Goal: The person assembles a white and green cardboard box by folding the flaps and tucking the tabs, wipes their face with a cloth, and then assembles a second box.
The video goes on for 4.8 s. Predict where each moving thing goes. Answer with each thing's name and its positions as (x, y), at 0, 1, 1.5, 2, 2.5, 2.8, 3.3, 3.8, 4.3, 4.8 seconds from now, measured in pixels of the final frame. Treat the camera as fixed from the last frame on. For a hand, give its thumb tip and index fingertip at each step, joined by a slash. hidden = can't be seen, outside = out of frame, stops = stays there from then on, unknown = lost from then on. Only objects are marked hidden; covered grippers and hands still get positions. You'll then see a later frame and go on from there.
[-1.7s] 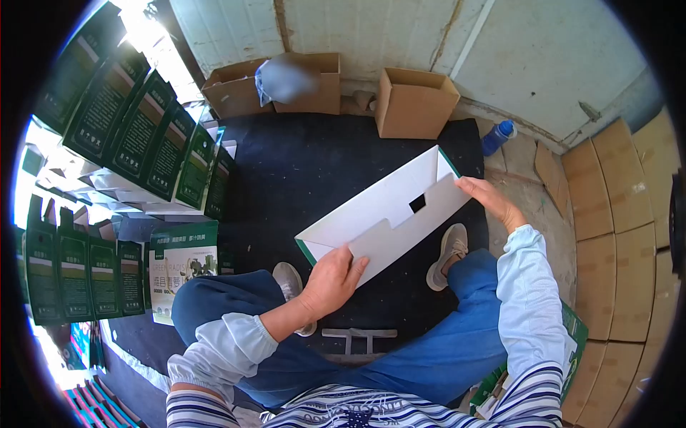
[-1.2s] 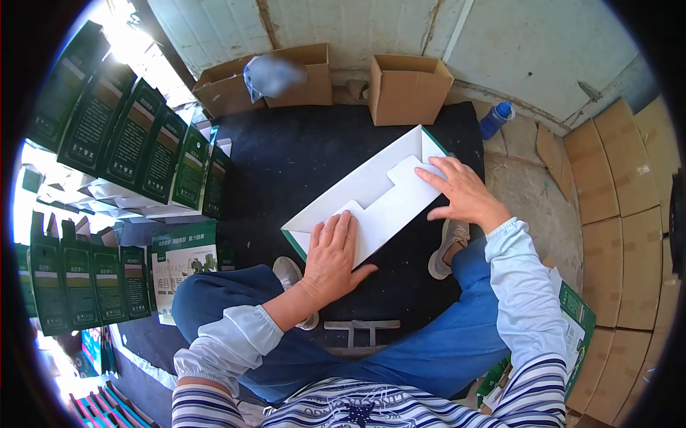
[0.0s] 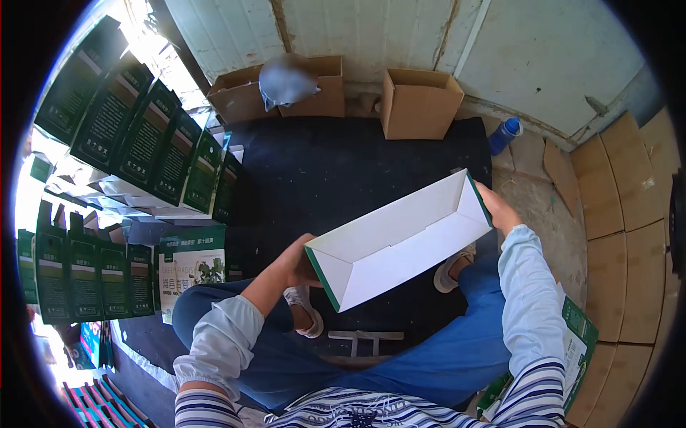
green and white radish gift box with yellow handle: (397, 240) (390, 248) (389, 245) (395, 247) (388, 253) (387, 253) (380, 252) (381, 255) (381, 254) (392, 255)
left hand: (318, 236)/(334, 248) (297, 222)/(308, 221) (305, 212)/(301, 208) (322, 214)/(299, 201) (326, 230)/(299, 209) (311, 240)/(304, 219) (325, 236)/(309, 243) (335, 262)/(318, 211) (333, 264)/(308, 210) (330, 261)/(308, 209)
right hand: (471, 177)/(456, 189) (475, 218)/(460, 220) (448, 212)/(469, 215) (450, 205)/(457, 216) (455, 222)/(453, 222) (448, 243)/(452, 221) (433, 254)/(432, 224) (433, 252)/(432, 226) (433, 253)/(433, 227) (480, 251)/(479, 254)

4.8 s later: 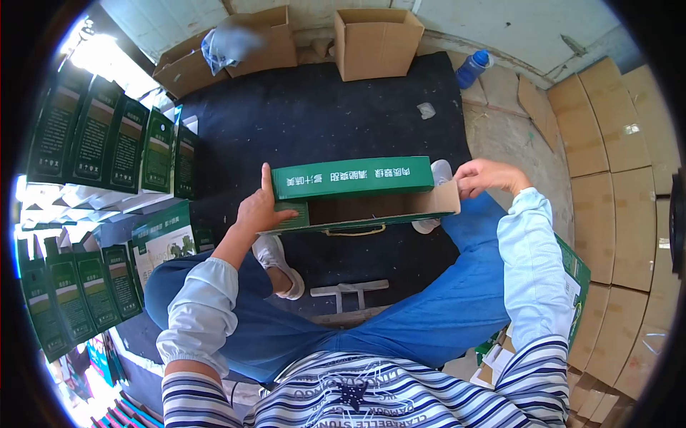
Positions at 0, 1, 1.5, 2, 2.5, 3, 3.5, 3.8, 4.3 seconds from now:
green and white radish gift box with yellow handle: (357, 197) (359, 198) (356, 198) (356, 199) (352, 199) (322, 101) (74, 245) (155, 282) (147, 282)
left hand: (293, 214)/(261, 163) (293, 215)/(262, 164) (293, 215)/(261, 164) (293, 216)/(263, 163) (260, 229)/(254, 201) (230, 106)/(212, 81) unknown
right hand: (456, 183)/(456, 188) (437, 219)/(443, 213) (417, 212)/(437, 206) (419, 208)/(439, 205) (451, 222)/(450, 210) (428, 143)/(429, 132) (131, 253)/(139, 232) (177, 268)/(198, 277) (185, 272)/(195, 269)

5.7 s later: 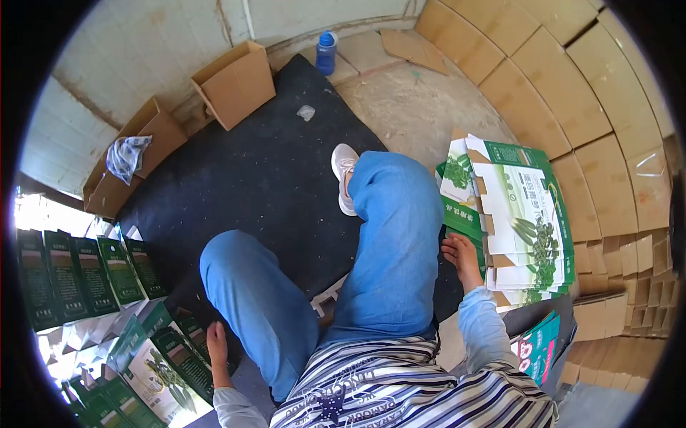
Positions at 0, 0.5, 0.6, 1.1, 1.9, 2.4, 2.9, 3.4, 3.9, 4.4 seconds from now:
green and white radish gift box with yellow handle: (523, 219) (528, 222) (529, 222) (529, 205) (295, 18) (249, 194) (179, 256) (195, 264) (197, 235) (232, 210)
left hand: (220, 324)/(216, 324) (214, 247)/(207, 220) (233, 231)/(226, 203) (253, 214)/(246, 198) (220, 197)/(204, 173) (127, 225)/(122, 199) (201, 262)/(210, 249) (211, 245)/(217, 245) (193, 237)/(167, 194) (241, 230)/(220, 193)
right hand: (455, 237)/(449, 235) (479, 257)/(489, 252) (488, 252)/(502, 240) (535, 216)/(536, 215) outside outside/(301, 15) (190, 70)/(194, 51) (233, 221)/(224, 194) (249, 176)/(244, 158) (269, 153)/(268, 137)

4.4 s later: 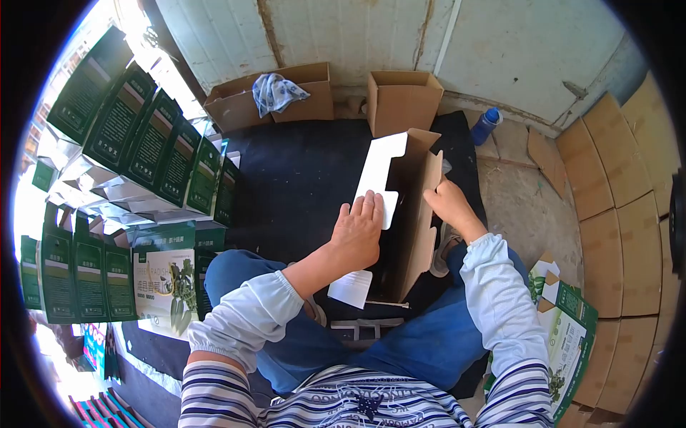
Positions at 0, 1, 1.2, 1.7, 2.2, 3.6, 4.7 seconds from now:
green and white radish gift box with yellow handle: (391, 219) (396, 228) (395, 230) (394, 230) (405, 227) (397, 236) (373, 194)
left hand: (371, 234)/(376, 195) (374, 235)/(378, 199) (378, 235)/(378, 198) (384, 242)/(378, 207) (383, 268)/(378, 232) (405, 322)/(400, 296) (350, 225)/(324, 182)
right hand: (428, 191)/(430, 176) (394, 279)/(414, 275) (398, 322)/(405, 306) (396, 316)/(398, 305) (394, 286)/(397, 271) (429, 182)/(435, 182) (421, 207)/(415, 172)

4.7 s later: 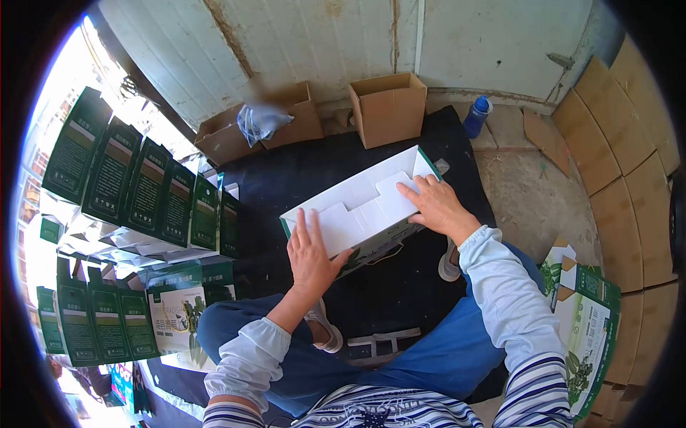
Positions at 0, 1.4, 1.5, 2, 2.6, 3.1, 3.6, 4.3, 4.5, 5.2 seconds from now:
green and white radish gift box with yellow handle: (362, 214) (371, 225) (367, 211) (371, 219) (378, 238) (373, 235) (367, 237) (365, 242) stops
left hand: (343, 249)/(309, 211) (281, 222)/(308, 229) (267, 212)/(293, 213) (259, 234)/(283, 228) (307, 230)/(301, 224) (330, 246)/(312, 241) (320, 247)/(311, 242) (294, 247)/(293, 247) (297, 249)/(294, 248) (322, 254)/(305, 237)
right hand: (415, 219)/(402, 183) (450, 163)/(437, 181) (470, 150)/(446, 167) (470, 178)/(452, 189) (449, 182)/(433, 203) (437, 232)/(441, 227) (422, 209)/(417, 190) (402, 233)/(407, 204) stops

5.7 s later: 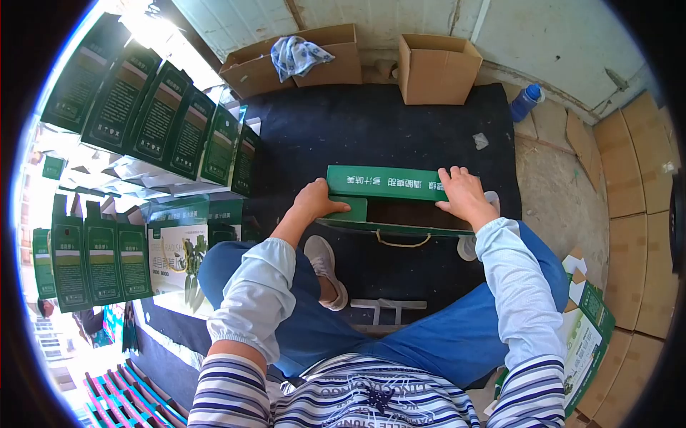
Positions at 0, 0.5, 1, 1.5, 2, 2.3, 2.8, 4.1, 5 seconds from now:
green and white radish gift box with yellow handle: (399, 201) (398, 201) (406, 202) (405, 202) (405, 202) (403, 203) (410, 189) (181, 266) (154, 269)
left hand: (348, 209)/(321, 191) (343, 203)/(323, 192) (343, 200)/(321, 193) (342, 200)/(321, 194) (336, 200)/(321, 199) (318, 232)/(315, 214) (343, 207)/(341, 193) (135, 245)/(123, 243) (183, 253)/(157, 239)
right hand: (442, 204)/(445, 172) (440, 204)/(443, 172) (486, 197)/(488, 211) (464, 220)/(475, 216) (470, 208)/(479, 220) (478, 214)/(477, 225) (465, 230)/(468, 220) (210, 276)/(223, 274) (293, 361)/(278, 338)

